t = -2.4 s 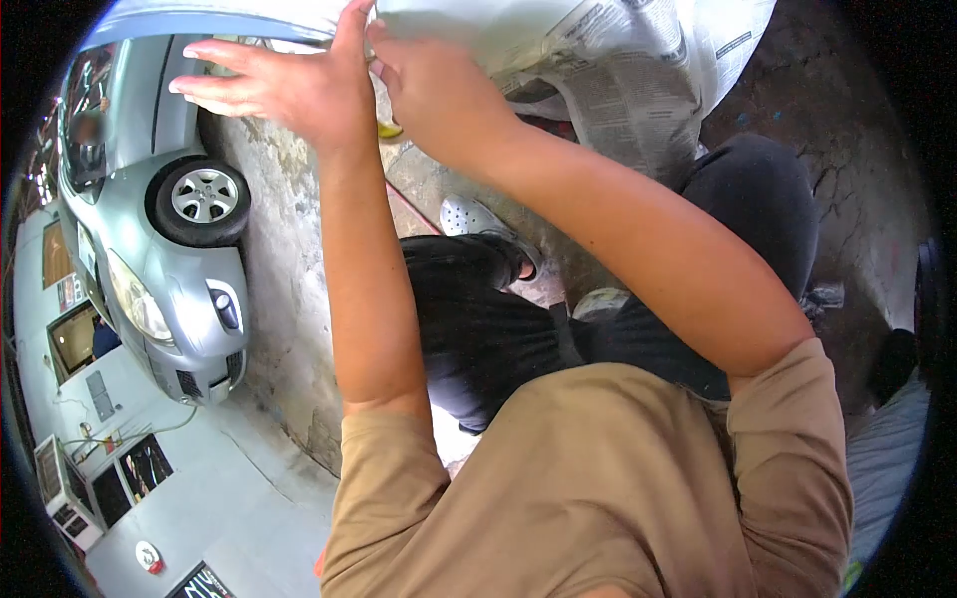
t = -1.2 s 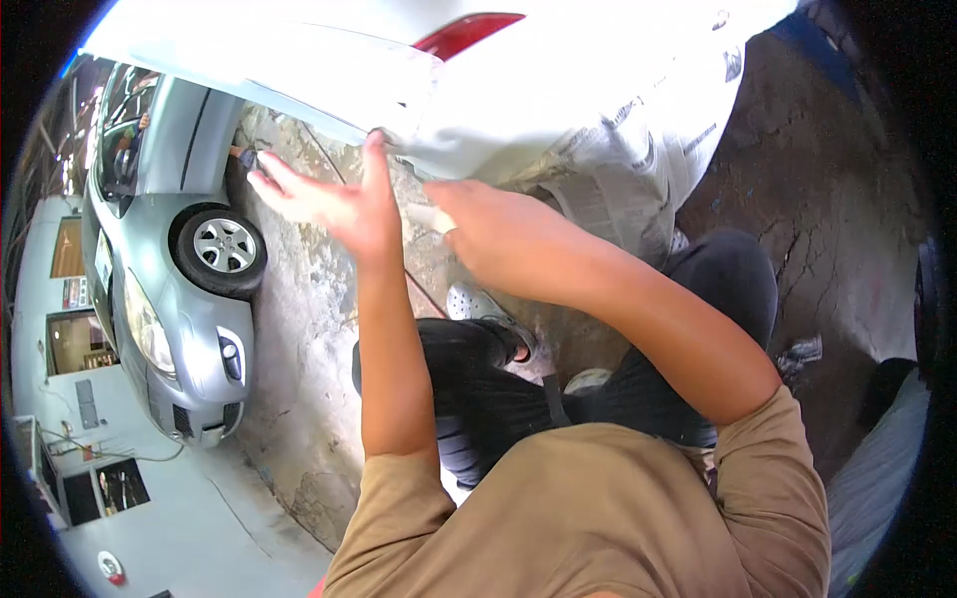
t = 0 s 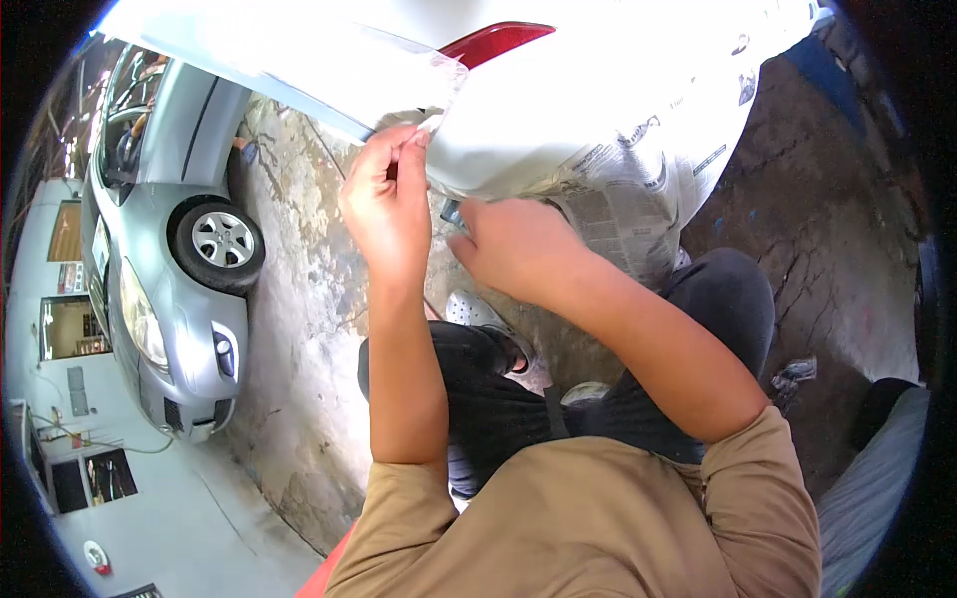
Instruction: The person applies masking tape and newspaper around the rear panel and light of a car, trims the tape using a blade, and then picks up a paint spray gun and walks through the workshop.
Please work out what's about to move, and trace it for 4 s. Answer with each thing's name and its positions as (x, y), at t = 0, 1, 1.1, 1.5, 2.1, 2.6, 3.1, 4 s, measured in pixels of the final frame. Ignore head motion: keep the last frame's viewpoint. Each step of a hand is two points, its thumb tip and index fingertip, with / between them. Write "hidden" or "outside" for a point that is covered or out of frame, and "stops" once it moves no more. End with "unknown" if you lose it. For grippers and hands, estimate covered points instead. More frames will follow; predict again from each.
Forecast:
roll of masking tape with yellow core: hidden (468, 215) (469, 215) (472, 210) (470, 209) (507, 126) (482, 131) (494, 124)
left hand: (418, 139)/(413, 132) (428, 120)/(415, 140) (418, 113)/(403, 134) (404, 119)/(391, 142) (421, 121)/(406, 130) (457, 160)/(442, 138) (454, 176)/(446, 159) (461, 172)/(466, 164)
right hand: (474, 245)/(477, 225) (465, 173)/(453, 137) (463, 169)/(446, 129) (462, 159)/(436, 120) (471, 164)/(469, 146) (528, 175)/(505, 137) (496, 194)/(479, 156) (504, 187)/(478, 155)

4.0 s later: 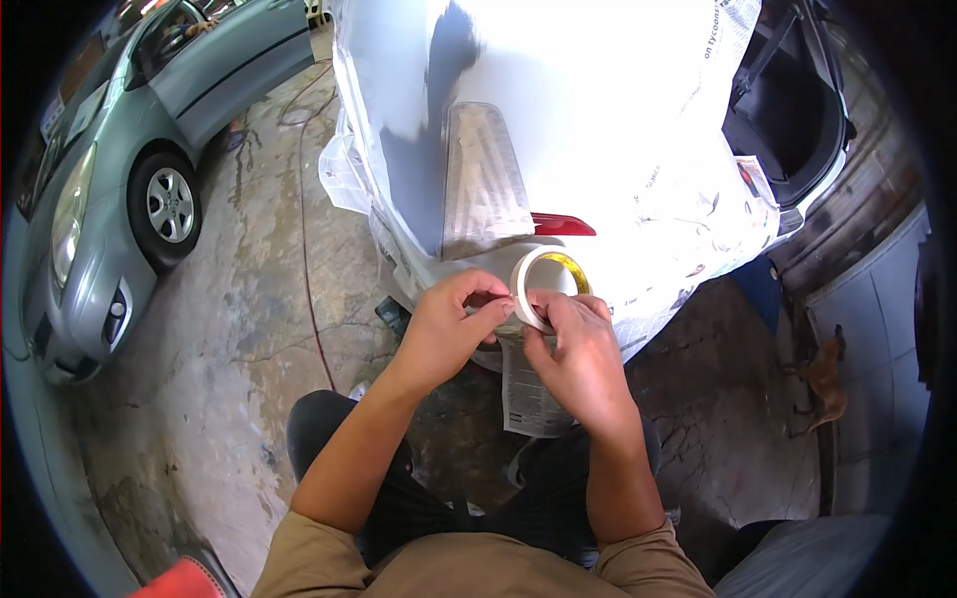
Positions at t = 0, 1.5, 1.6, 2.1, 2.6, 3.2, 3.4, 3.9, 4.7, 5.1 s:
roll of masking tape with yellow core: (552, 287) (570, 314) (574, 327) (760, 152) (701, 147) stops
strip of white masking tape: hidden (535, 308) (539, 325) (542, 262) (542, 236) (563, 229) (560, 227) (576, 223) stops
left hand: (506, 304)/(507, 299) (493, 289)/(494, 287) (486, 295)/(484, 294) (496, 230)/(490, 225) (503, 228)/(509, 227) (526, 251)/(532, 216) (515, 240)/(527, 219) (521, 230)/(534, 221) (527, 227)/(539, 217) (528, 227)/(540, 219)
right hand: (537, 329)/(536, 303) (574, 354)/(571, 314) (585, 371)/(579, 330) (745, 169)/(753, 154) (547, 288)/(566, 262) (582, 229)/(573, 242) (585, 226)/(577, 239) (606, 225)/(596, 246) (613, 227)/(603, 245) (616, 226)/(606, 244)

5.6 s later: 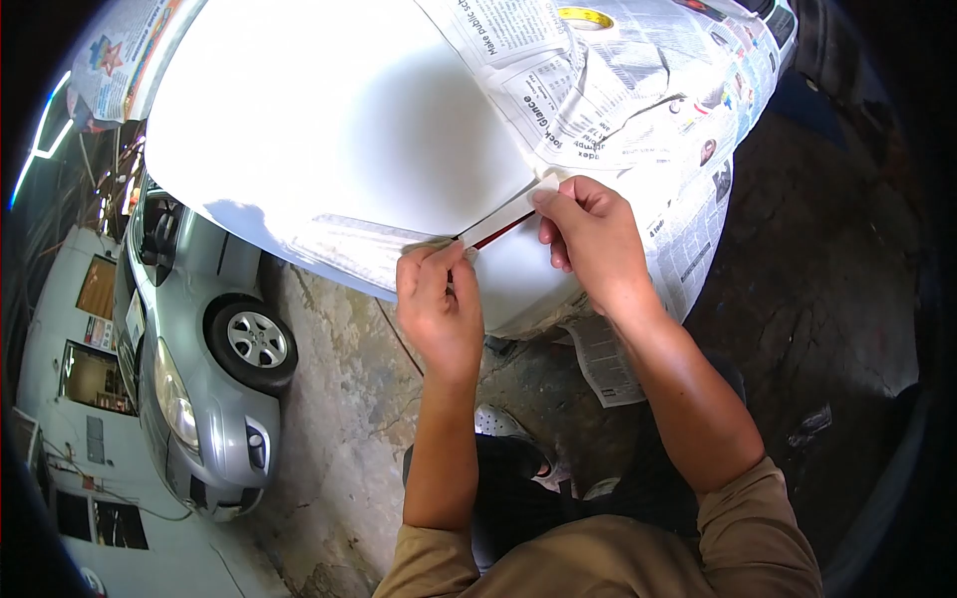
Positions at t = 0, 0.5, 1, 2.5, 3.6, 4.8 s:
strip of white masking tape: (499, 218) (499, 219) (499, 219) (517, 214) (527, 213) (543, 209)
left hand: (456, 257)/(457, 246) (451, 259)/(452, 248) (449, 258)/(451, 246) (492, 258)/(481, 225) (517, 242)/(505, 216) (537, 244)/(542, 199)
right hand: (539, 193)/(545, 222) (535, 198)/(542, 225) (534, 197)/(541, 224) (564, 196)/(556, 203) (565, 202)/(556, 219) (564, 208)/(553, 223)

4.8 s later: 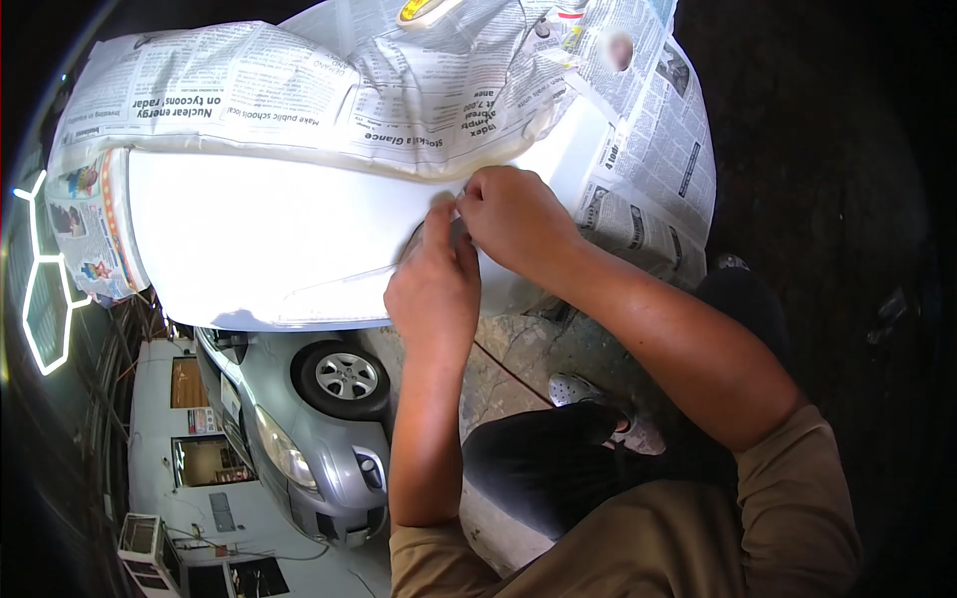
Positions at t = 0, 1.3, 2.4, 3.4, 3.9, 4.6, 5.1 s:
strip of white masking tape: (453, 206) (436, 219) (388, 267) (398, 257) (411, 243) (423, 231) (423, 232)
left hand: (461, 240)/(445, 200) (489, 253)/(464, 205) (435, 302)/(395, 271) (460, 284)/(412, 247) (473, 285)/(443, 233) (470, 272)/(450, 216) (448, 274)/(450, 212)
right hand: (471, 196)/(478, 211) (496, 135)/(500, 138) (450, 289)/(405, 259) (459, 266)/(419, 227) (483, 171)/(477, 157) (525, 104)/(513, 92) (537, 89)/(523, 77)

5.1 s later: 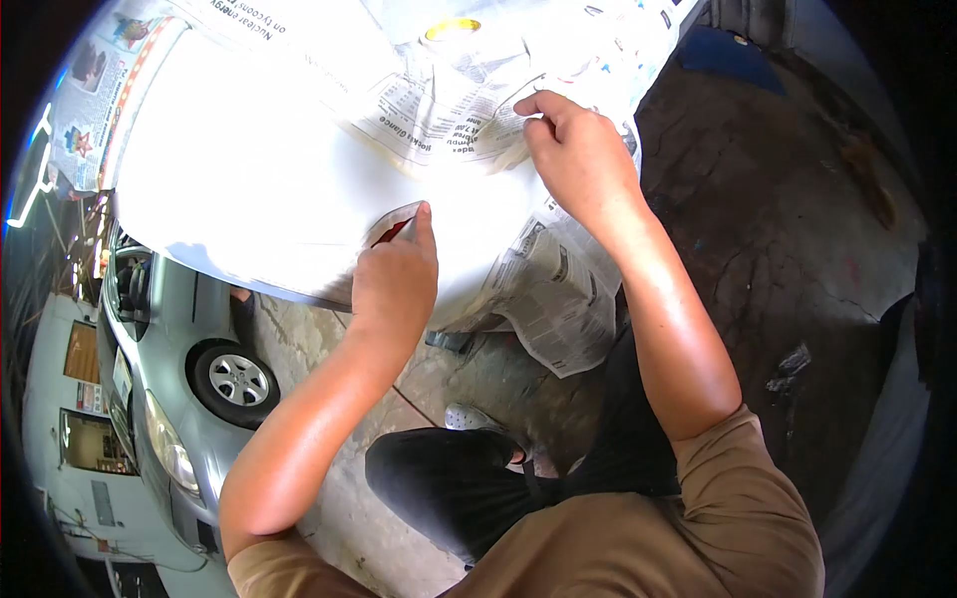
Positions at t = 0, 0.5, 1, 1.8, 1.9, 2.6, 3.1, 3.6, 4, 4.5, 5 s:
thin metal blade with blue band: hidden hidden (715, 458) (745, 412) (750, 385) (576, 194) (483, 186) (477, 182) (470, 195) hidden hidden
left hand: (401, 264)/(417, 210) (389, 246)/(408, 197) (425, 421)/(413, 403) (442, 270)/(422, 213) (436, 265)/(423, 205) (455, 260)/(435, 215) (447, 268)/(426, 221) (438, 256)/(427, 218) (443, 260)/(429, 222) (432, 264)/(417, 228) (422, 258)/(411, 228)
right hand: (536, 124)/(525, 114) (705, 298)/(707, 278) (706, 496)/(712, 495) (727, 422)/(728, 428) (736, 394)/(737, 404) (566, 220)/(558, 168) (511, 188)/(503, 179) (514, 182)/(508, 175) (506, 195)/(502, 184) (490, 194)/(488, 184) (491, 194)/(490, 185)

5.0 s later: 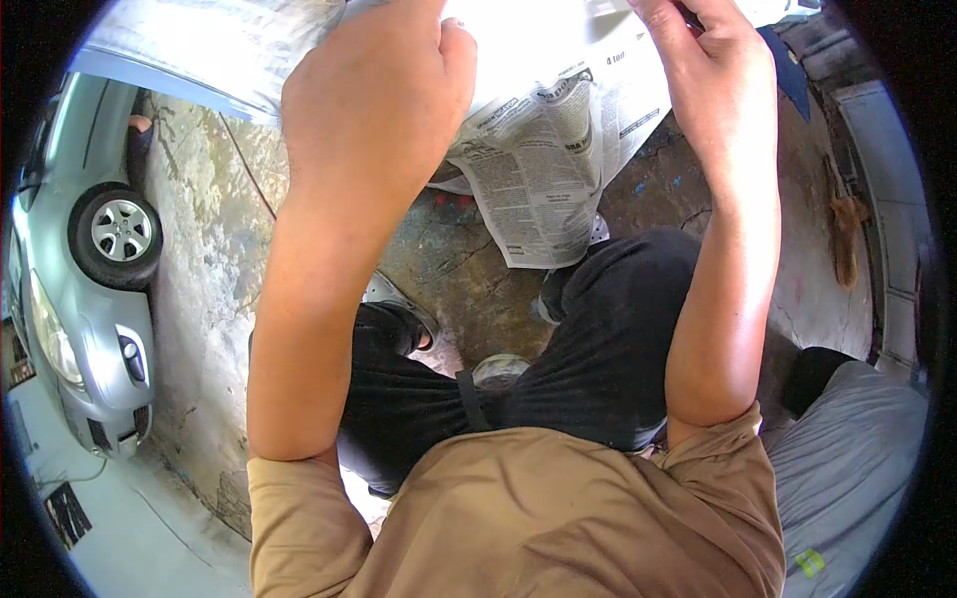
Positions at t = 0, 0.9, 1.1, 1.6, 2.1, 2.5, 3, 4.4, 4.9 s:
left hand: (444, 18)/outside (466, 62)/outside (474, 61)/outside (468, 57)/outside (484, 51)/outside (481, 52)/outside (486, 57)/outside (489, 46)/outside (492, 45)/outside
right hand: outside outside outside outside outside outside outside (571, 33)/(563, 21) (567, 26)/(556, 24)

